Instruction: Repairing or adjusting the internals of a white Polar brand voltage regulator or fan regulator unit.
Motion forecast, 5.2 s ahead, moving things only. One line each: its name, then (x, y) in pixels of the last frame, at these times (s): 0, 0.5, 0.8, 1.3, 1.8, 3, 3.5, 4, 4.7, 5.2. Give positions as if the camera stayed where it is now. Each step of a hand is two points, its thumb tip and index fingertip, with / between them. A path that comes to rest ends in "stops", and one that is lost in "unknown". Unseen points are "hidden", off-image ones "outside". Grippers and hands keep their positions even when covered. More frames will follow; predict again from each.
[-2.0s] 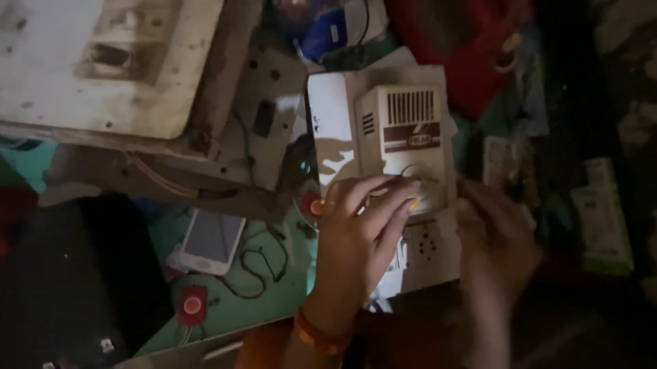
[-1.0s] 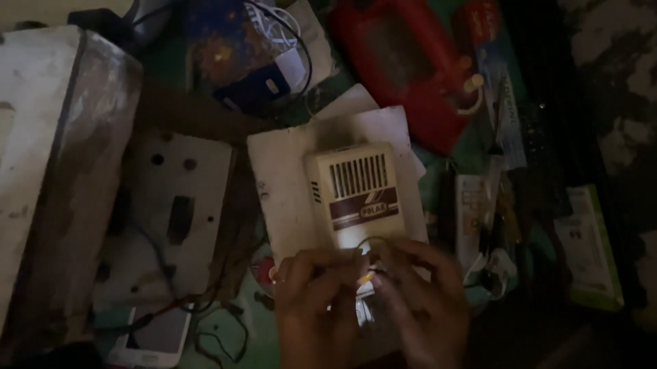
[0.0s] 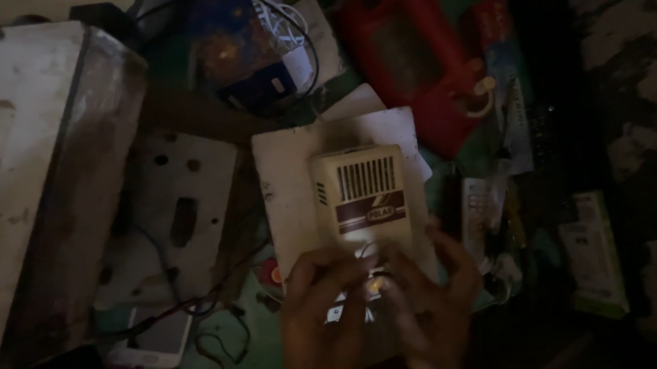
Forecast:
left hand: (356, 285)/(363, 260) (363, 289)/(319, 232) (364, 290)/(323, 232) (362, 301)/(328, 238) (357, 301)/(324, 246) (361, 296)/(327, 240) (365, 295)/(332, 238) (363, 295)/(330, 240) (362, 294)/(330, 237) (366, 303)/(335, 248)
right hand: (386, 281)/(393, 253) (387, 281)/(395, 254) (388, 283)/(396, 263) (422, 286)/(397, 256) (413, 297)/(381, 268) (387, 280)/(399, 253) (381, 272)/(400, 246) (384, 276)/(393, 245) (388, 276)/(397, 264) (524, 293)/(530, 284)

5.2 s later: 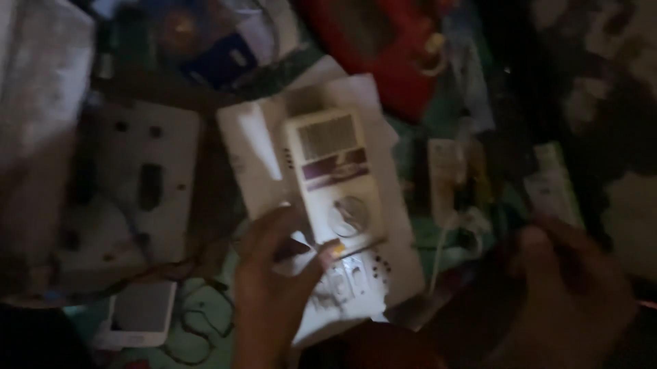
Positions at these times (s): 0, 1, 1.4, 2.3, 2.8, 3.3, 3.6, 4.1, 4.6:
round white regulator knob: (348, 216) (338, 231) (340, 229) (336, 234) (340, 228) stops
left hand: (333, 253)/(301, 206) (357, 251)/(326, 220) (358, 252)/(323, 224) (353, 252)/(320, 229) (356, 254)/(320, 230) (351, 256)/(323, 228) (348, 259)/(322, 226) (342, 256)/(322, 228) (350, 259)/(322, 228)
right hand: (478, 233)/(484, 226) (438, 252)/(438, 240) (434, 250)/(434, 242) (433, 248)/(436, 243) (378, 236)/(378, 222) (366, 236)/(363, 220) (356, 242)/(356, 225) (359, 263)/(346, 237) (357, 244)/(359, 223)

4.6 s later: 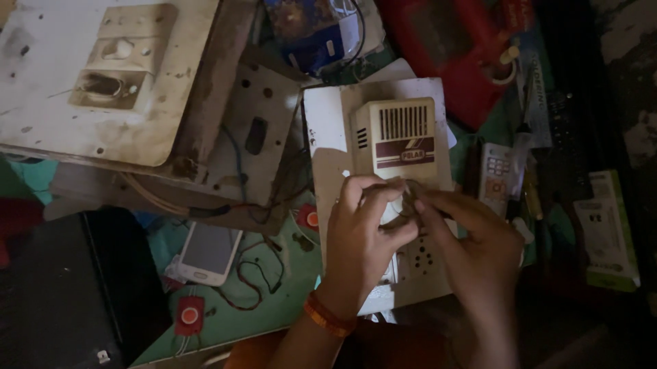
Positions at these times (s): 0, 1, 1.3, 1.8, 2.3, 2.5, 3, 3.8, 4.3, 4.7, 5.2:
yellow-handled screwdriver: (532, 190) (532, 190) (532, 190) (532, 190) (532, 190) (532, 190) (532, 190) (551, 203) (572, 217) (534, 213) (526, 210)
right hand: (425, 209)/(428, 192) (416, 207)/(425, 194) (413, 199)/(423, 196) (415, 199)/(423, 194) (415, 204)/(421, 191) (411, 207)/(425, 198) (557, 211)/(566, 206) (572, 204)/(560, 218) (561, 224)/(572, 206) (527, 215)/(543, 196) (518, 211)/(532, 193)

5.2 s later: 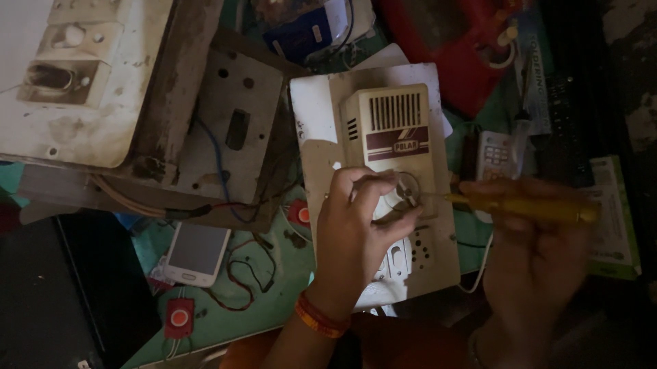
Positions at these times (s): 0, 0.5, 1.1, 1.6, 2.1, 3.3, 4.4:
yellow-handled screwdriver: (524, 206) (523, 207) (510, 210) (491, 203) (482, 191) (473, 190) (478, 194)
right hand: (515, 206)/(530, 187) (514, 206)/(529, 185) (501, 212)/(512, 192) (479, 210)/(531, 186) (491, 207)/(537, 173) (497, 209)/(508, 170) (504, 212)/(521, 175)

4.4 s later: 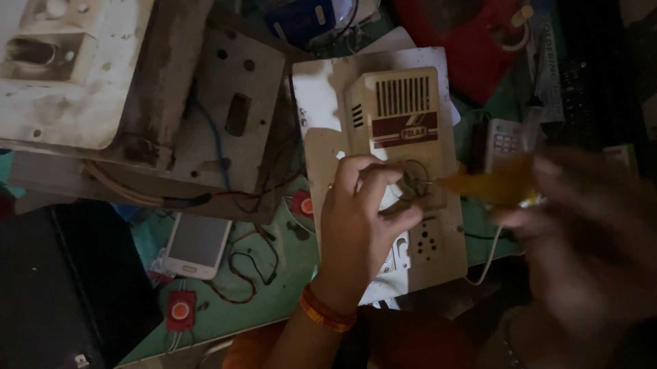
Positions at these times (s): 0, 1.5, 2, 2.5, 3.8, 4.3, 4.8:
right hand: (516, 204)/(535, 164) (527, 199)/(538, 162) (510, 227)/(510, 197) (532, 182)/(541, 124) (528, 186)/(544, 125) (520, 189)/(530, 154) (492, 198)/(539, 164)

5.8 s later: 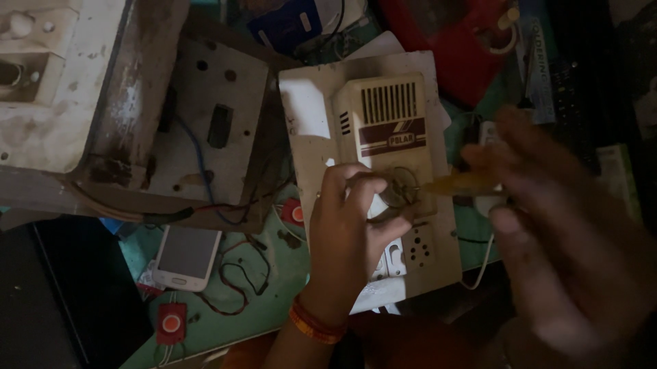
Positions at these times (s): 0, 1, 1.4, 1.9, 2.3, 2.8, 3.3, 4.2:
yellow-handled screwdriver: (467, 184) (472, 183) (476, 197) (475, 193) (488, 187) (478, 204) (475, 199) (473, 191)
right hand: (506, 212)/(504, 167) (522, 200)/(513, 167) (518, 246)/(518, 222) (504, 210)/(507, 162) (487, 169)/(528, 162) (476, 215)/(508, 187) (494, 214)/(483, 164) (496, 206)/(500, 155)

